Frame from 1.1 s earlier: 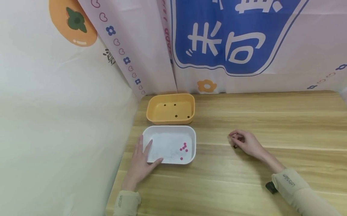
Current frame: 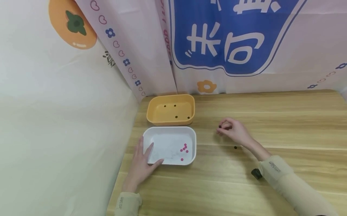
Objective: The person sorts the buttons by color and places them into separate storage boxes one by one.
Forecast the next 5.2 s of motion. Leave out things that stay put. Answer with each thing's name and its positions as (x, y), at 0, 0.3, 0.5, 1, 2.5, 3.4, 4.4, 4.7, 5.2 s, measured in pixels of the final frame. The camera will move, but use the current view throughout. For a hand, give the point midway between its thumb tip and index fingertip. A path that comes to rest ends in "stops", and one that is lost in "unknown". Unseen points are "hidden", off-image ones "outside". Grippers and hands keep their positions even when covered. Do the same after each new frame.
small black button: (220, 127) (210, 122) (205, 119) (193, 113) hidden hidden hidden hidden hidden
small black button: (235, 148) (235, 148) (235, 148) hidden hidden hidden hidden (237, 147) (229, 133)
right hand: (213, 128) (204, 123) (198, 120) (187, 115) (197, 121) (224, 143) (228, 141) (228, 141) (222, 133)

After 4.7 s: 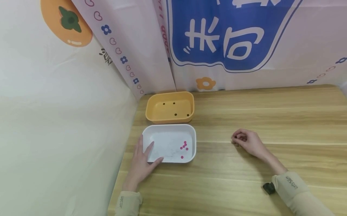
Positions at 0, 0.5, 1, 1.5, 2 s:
small black button: (236, 144) (229, 130) (210, 116) (196, 110) hidden
right hand: (228, 138) (221, 131) (203, 117) (189, 111) (183, 108)

